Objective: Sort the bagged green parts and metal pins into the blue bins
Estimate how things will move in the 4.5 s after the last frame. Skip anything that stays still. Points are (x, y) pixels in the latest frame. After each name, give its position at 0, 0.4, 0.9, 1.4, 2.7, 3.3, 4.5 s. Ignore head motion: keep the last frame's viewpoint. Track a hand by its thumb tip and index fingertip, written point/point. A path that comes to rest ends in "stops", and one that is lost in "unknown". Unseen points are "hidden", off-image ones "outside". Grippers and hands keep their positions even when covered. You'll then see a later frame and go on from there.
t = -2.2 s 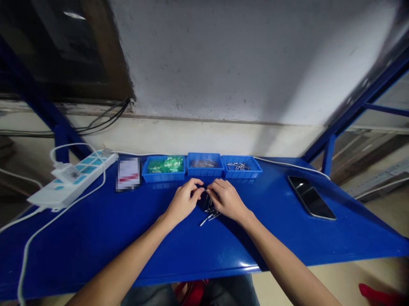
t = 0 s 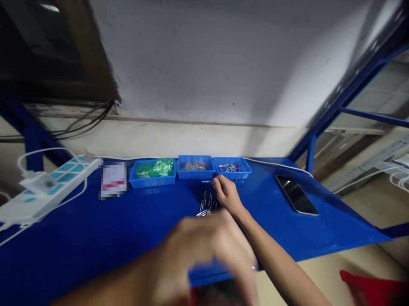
metal pin: (207, 182) (203, 190) (224, 168) hidden hidden hidden hidden
metal pin: hidden hidden hidden hidden (198, 191) (237, 168) hidden
left hand: (202, 241)/(206, 220) (196, 194)/(200, 191) (194, 200)/(205, 198) (194, 206)/(196, 206) (191, 191)/(193, 190) (200, 212)/(199, 207) (191, 192)/(193, 198)
right hand: (215, 179)/(214, 186) (208, 186)/(208, 195) (222, 173)/(226, 176) (200, 193)/(202, 194) (205, 190)/(202, 192) (234, 167)/(238, 167) (202, 195)/(201, 197)

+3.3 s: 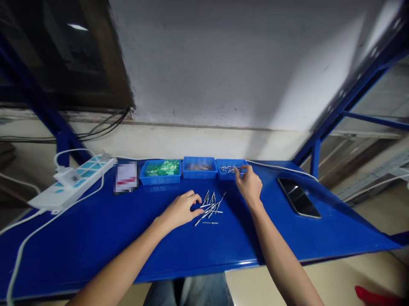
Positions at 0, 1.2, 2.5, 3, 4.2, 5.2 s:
metal pin: hidden (200, 193) (203, 187) (236, 171) hidden hidden
left hand: (202, 210)/(201, 205) (194, 191)/(196, 196) (201, 187)/(203, 187) (203, 202)/(202, 198) (200, 186)/(200, 193) (199, 188)/(201, 192)
right hand: (235, 169)/(239, 169) (204, 193)/(204, 195) (206, 190)/(206, 193) (232, 172)/(236, 166) (206, 191)/(204, 191) (206, 191)/(206, 193)

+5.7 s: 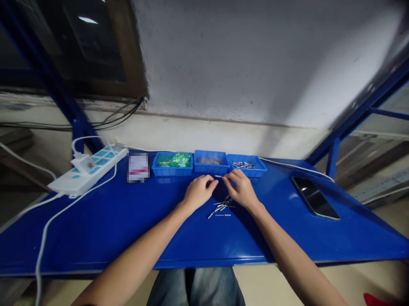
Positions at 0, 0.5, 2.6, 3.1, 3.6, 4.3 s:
metal pin: hidden (221, 193) (211, 192) (209, 189) (206, 180) (206, 179)
left hand: (217, 183)/(216, 185) (216, 191)/(215, 193) (208, 187)/(210, 185) (210, 189)/(211, 189) (201, 181)/(210, 177) (204, 179)/(210, 175)

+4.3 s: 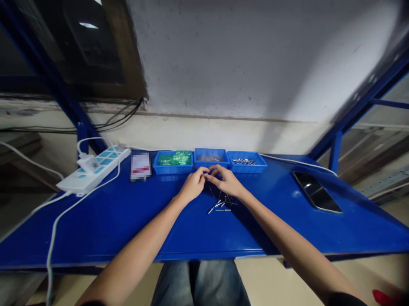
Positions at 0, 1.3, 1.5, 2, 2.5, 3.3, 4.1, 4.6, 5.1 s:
metal pin: (206, 175) (210, 177) (218, 174) hidden hidden hidden hidden hidden hidden
metal pin: hidden hidden hidden (207, 198) (210, 193) (210, 179) (211, 177) (230, 163) hidden
left hand: (205, 176)/(210, 172) (210, 172)/(206, 182) (212, 177)/(206, 189) (208, 201)/(204, 196) (205, 191)/(203, 192) (208, 179)/(208, 180) (206, 177)/(208, 177) (207, 197)/(203, 192) (200, 209)/(194, 209)
right hand: (208, 175)/(208, 170) (213, 180)/(212, 181) (221, 173)/(220, 178) (235, 165)/(234, 170) (212, 176)/(210, 183) (213, 180)/(211, 183) (215, 178)/(214, 180) (233, 166)/(233, 167) (239, 164)/(240, 160)

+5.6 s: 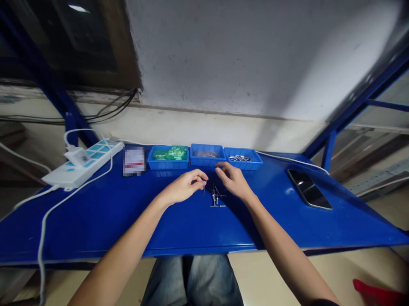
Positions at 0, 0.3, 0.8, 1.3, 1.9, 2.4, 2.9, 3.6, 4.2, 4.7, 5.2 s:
metal pin: (204, 181) (202, 176) (205, 175) (205, 176) (207, 174) (206, 175) (207, 175) (208, 173) (207, 175) (244, 156) hidden
left hand: (205, 182)/(207, 182) (201, 170)/(201, 169) (203, 172)/(200, 172) (203, 171)/(199, 174) (202, 174)/(204, 176) (200, 175)/(202, 177) (201, 173)/(202, 177) (206, 177)/(208, 170) (201, 173)/(203, 180) (201, 187)/(203, 186) (206, 197)/(206, 199)
right hand: (217, 169)/(215, 167) (204, 184)/(204, 175) (209, 178)/(209, 182) (208, 178)/(209, 183) (210, 176)/(209, 178) (210, 176)/(209, 176) (213, 172)/(212, 180) (213, 177)/(214, 184) (211, 177)/(209, 178) (243, 159)/(243, 153) (220, 167)/(216, 168)

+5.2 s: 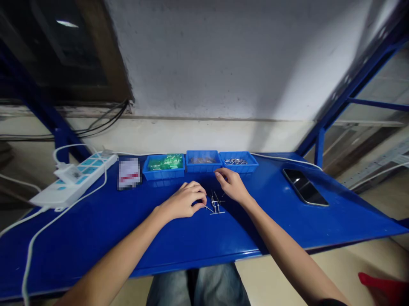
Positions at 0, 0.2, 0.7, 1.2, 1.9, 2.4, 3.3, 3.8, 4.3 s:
metal pin: (208, 208) (206, 196) (199, 187) (198, 186) (200, 182) (201, 184) hidden hidden hidden
metal pin: hidden hidden hidden hidden hidden hidden (219, 199) (207, 181) (208, 179)
left hand: (205, 205)/(205, 206) (202, 194)/(203, 196) (200, 189)/(201, 185) (197, 189)/(199, 189) (196, 185)/(198, 180) (198, 185)/(198, 187) (221, 199)/(218, 199) (200, 178)/(204, 180) (202, 178)/(203, 183)
right hand: (217, 173)/(213, 173) (209, 184)/(208, 181) (207, 187)/(205, 188) (205, 187)/(202, 189) (203, 184)/(202, 181) (206, 185)/(205, 184) (235, 160)/(235, 155) (212, 182)/(209, 181) (210, 182)/(208, 178)

